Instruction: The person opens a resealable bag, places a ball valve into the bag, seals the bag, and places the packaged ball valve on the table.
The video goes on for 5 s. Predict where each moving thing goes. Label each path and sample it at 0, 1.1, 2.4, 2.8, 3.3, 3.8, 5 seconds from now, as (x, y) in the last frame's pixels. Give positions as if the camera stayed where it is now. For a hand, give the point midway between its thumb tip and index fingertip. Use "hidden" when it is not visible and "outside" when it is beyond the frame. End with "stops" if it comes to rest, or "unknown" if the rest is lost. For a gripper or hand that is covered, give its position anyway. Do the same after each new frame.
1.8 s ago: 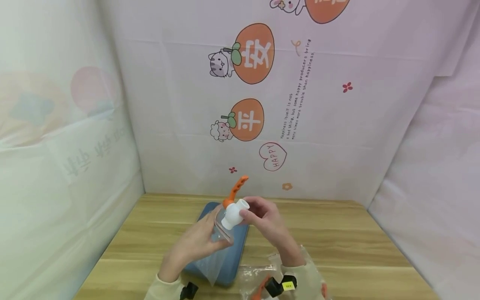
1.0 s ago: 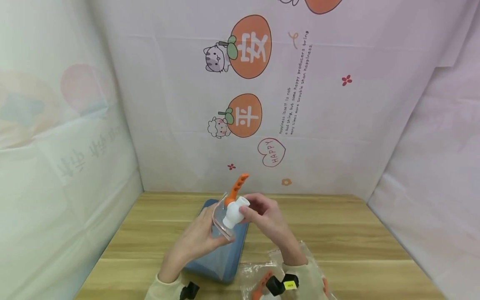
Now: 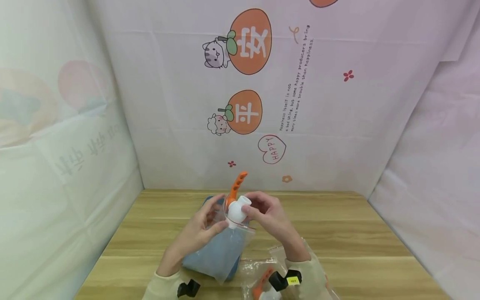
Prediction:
white ball valve with orange handle: (236, 208) (234, 219) (229, 215) (230, 220) (231, 224) (231, 228) (233, 250)
left hand: (231, 209) (235, 222) (227, 214) (228, 213) (231, 213) (233, 215) (228, 218)
right hand: (247, 205) (244, 215) (250, 221) (250, 221) (252, 220) (252, 218) (256, 216)

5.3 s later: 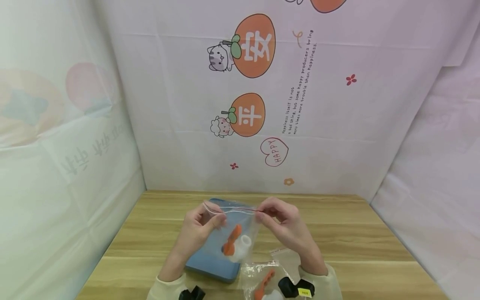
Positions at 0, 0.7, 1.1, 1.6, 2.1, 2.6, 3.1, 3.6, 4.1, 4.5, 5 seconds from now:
white ball valve with orange handle: (237, 246) (247, 243) (234, 252) (226, 260) (232, 262) (236, 262) (244, 266) (231, 272) stops
clear resealable bag: (230, 234) (238, 233) (228, 238) (223, 245) (231, 249) (237, 250) (243, 252) (236, 256) (234, 257) stops
left hand: (228, 217) (227, 216) (226, 218) (234, 225) (242, 229) (244, 229) (239, 229) (239, 233) (238, 235) stops
right hand: (262, 216) (272, 211) (268, 214) (256, 226) (253, 232) (251, 233) (251, 234) (248, 238) (244, 240) stops

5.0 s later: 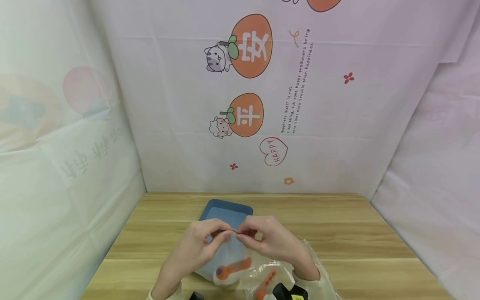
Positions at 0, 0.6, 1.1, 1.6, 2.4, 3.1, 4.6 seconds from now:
white ball valve with orange handle: (230, 271) (230, 271) (232, 271) (230, 271) (229, 273) (227, 271) (220, 266)
clear resealable bag: (232, 257) (231, 257) (232, 257) (232, 257) (231, 258) (227, 256) (217, 251)
left hand: (237, 236) (239, 238) (239, 237) (238, 237) (238, 236) (234, 234) (222, 226)

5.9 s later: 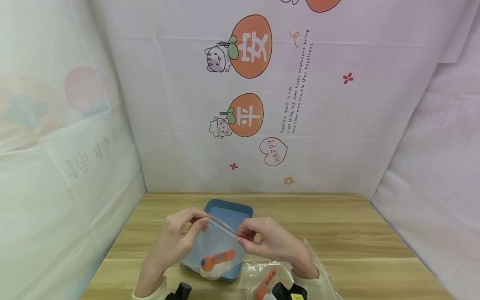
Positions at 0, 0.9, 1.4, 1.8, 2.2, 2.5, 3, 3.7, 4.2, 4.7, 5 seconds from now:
white ball valve with orange handle: (215, 264) (212, 262) (210, 262) (208, 261) (208, 260) (206, 259) (204, 259) (202, 258) (202, 257) (210, 256) (235, 251)
clear resealable bag: (212, 249) (210, 248) (208, 247) (207, 246) (207, 245) (206, 244) (205, 244) (203, 242) (203, 242) (210, 241) (229, 240)
left hand: (214, 222) (210, 221) (208, 221) (205, 220) (203, 219) (201, 218) (197, 217) (191, 216) (190, 215) (195, 215) (209, 218)
right hand: (244, 243) (244, 243) (243, 243) (243, 244) (243, 244) (244, 244) (244, 245) (246, 244) (246, 244) (252, 238) (266, 221)

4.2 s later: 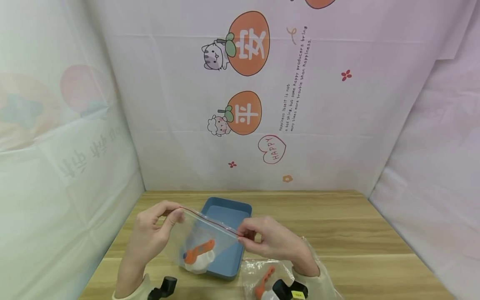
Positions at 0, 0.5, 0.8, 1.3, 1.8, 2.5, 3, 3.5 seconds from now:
white ball valve with orange handle: (199, 256) (208, 254) (233, 249) (265, 245) (293, 255) (352, 273) (358, 281) (347, 271)
clear resealable bag: (201, 241) (207, 239) (227, 238) (258, 238) (298, 246) (354, 258) (359, 266) (345, 259)
left hand: (188, 214) (193, 214) (207, 216) (236, 229) (286, 243) (338, 256) (341, 262) (324, 242)
right hand: (244, 242) (250, 236) (264, 220) (287, 210) (322, 213) (371, 225) (369, 235) (355, 223)

